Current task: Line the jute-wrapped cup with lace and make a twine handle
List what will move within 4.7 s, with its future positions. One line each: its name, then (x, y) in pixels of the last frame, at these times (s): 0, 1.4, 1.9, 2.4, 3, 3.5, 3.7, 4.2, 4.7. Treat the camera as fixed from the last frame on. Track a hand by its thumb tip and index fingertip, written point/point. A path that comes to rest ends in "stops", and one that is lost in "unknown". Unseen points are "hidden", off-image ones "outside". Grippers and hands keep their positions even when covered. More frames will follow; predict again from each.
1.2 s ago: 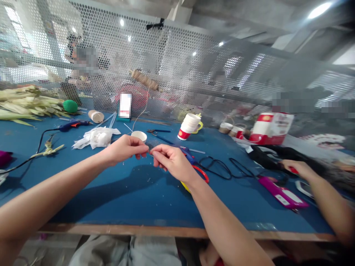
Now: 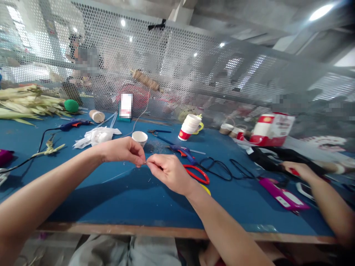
thin silver wire: (136, 168) (150, 148) (153, 156) (154, 147) (153, 155) (151, 148) (152, 149) stops
left hand: (144, 163)/(143, 165) (141, 141)/(142, 145) (152, 155)/(149, 158) (143, 138)/(146, 141) (154, 158)/(150, 160) (151, 146)/(148, 149) (151, 150)/(149, 151) stops
right hand: (149, 163)/(149, 170) (156, 153)/(157, 158) (156, 158)/(157, 162) (160, 153)/(162, 157) (158, 159)/(160, 165) (159, 143)/(154, 148) (156, 146)/(155, 150) (158, 149)/(162, 154) (160, 148)/(161, 153)

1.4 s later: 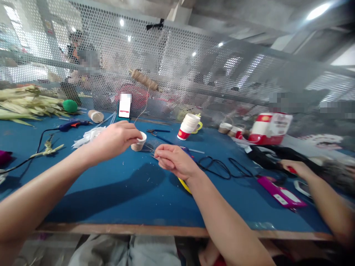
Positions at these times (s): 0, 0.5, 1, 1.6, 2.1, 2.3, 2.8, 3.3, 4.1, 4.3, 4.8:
thin silver wire: (149, 148) (152, 155) (153, 147) (152, 154) (150, 148) (151, 149) (153, 152) (153, 151) (151, 152) (145, 156) (151, 158)
left hand: (140, 141)/(141, 145) (151, 155)/(148, 158) (142, 138)/(145, 141) (153, 157)/(149, 160) (150, 146)/(147, 149) (150, 150)/(148, 151) (150, 151)/(148, 153) (150, 149)/(146, 151) (151, 152)/(148, 154) (152, 156)/(149, 157) (151, 158)/(149, 156)
right hand: (155, 152)/(156, 157) (155, 158)/(156, 162) (159, 152)/(161, 157) (157, 159)/(159, 164) (157, 143)/(153, 148) (155, 146)/(154, 149) (157, 149)/(161, 154) (159, 148)/(160, 153) (159, 143)/(159, 156) (153, 152)/(152, 162) (154, 156)/(156, 163)

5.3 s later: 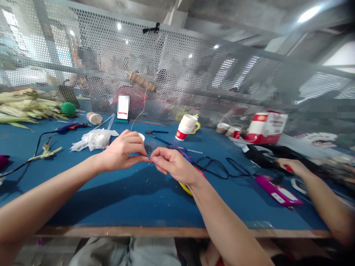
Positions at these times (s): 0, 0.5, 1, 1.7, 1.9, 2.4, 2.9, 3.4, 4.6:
thin silver wire: (143, 157) (143, 152) (150, 154) (151, 152) (151, 154) (150, 151) (152, 152) (152, 154) (145, 157)
left hand: (150, 158)/(145, 157) (138, 146)/(139, 151) (150, 157)/(148, 151) (144, 148)/(146, 142) (148, 154)/(149, 150) (147, 150)/(139, 157) (143, 152)/(149, 147) (149, 156)/(149, 154) (147, 158)/(141, 160)
right hand: (152, 157)/(152, 162) (156, 152)/(156, 157) (153, 155)/(155, 160) (158, 152)/(160, 156) (155, 154)/(156, 159) (154, 153)/(154, 158) (157, 154)/(161, 157) (155, 155)/(158, 159) (147, 155)/(149, 163)

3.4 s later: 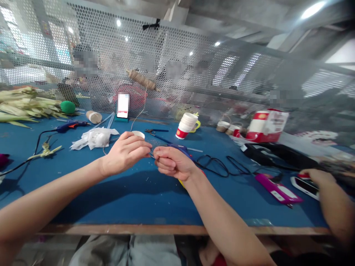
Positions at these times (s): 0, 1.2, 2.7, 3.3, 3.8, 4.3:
thin silver wire: (152, 152) (146, 155) (143, 152) (149, 152) (148, 149) (148, 153)
left hand: (149, 155)/(150, 153) (148, 157)/(141, 158) (142, 148)/(142, 152) (148, 153)/(146, 152) (141, 142)/(140, 148) (142, 153)/(145, 140)
right hand: (155, 154)/(158, 158) (147, 154)/(149, 161) (151, 151)/(151, 156) (151, 154)/(152, 158) (155, 149)/(157, 154) (155, 153)/(161, 157)

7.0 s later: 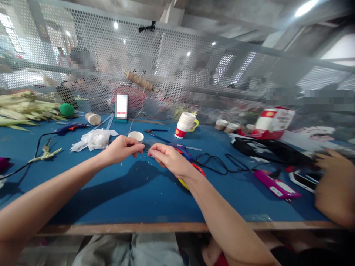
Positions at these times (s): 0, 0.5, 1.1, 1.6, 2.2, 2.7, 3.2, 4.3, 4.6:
thin silver wire: (146, 150) (148, 149) (143, 154) (145, 149) (146, 151) (146, 145) (146, 151) (146, 150) (149, 143)
left hand: (145, 148)/(140, 157) (143, 149)/(144, 149) (141, 153)/(133, 151) (141, 151)/(140, 153) (141, 152)/(144, 156) (138, 138)/(142, 136) (146, 149)/(141, 156) (146, 146)/(143, 157) (129, 127)/(136, 128)
right hand: (149, 151)/(149, 157) (151, 149)/(151, 155) (147, 158)/(147, 163) (149, 151)/(150, 157) (148, 150)/(149, 157) (155, 147)/(158, 153) (146, 153)/(146, 158) (148, 151)/(148, 156) (156, 145)/(158, 150)

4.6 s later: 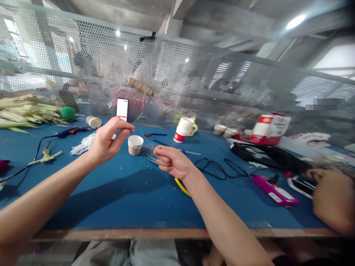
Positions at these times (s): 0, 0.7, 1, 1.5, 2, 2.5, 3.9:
thin silver wire: (149, 148) (146, 154) (148, 149) (148, 156) (149, 149) (148, 155) (150, 149)
left hand: (130, 132)/(137, 133) (146, 151)/(142, 160) (139, 142)/(139, 144) (146, 157)/(144, 155) (135, 139)/(137, 140) (145, 152)/(141, 155) (135, 141)/(138, 139)
right hand: (155, 149)/(157, 154) (149, 156)/(149, 161) (155, 151)/(156, 155) (150, 156)/(152, 162) (155, 150)/(158, 155) (151, 155)/(152, 160) (155, 151)/(158, 155)

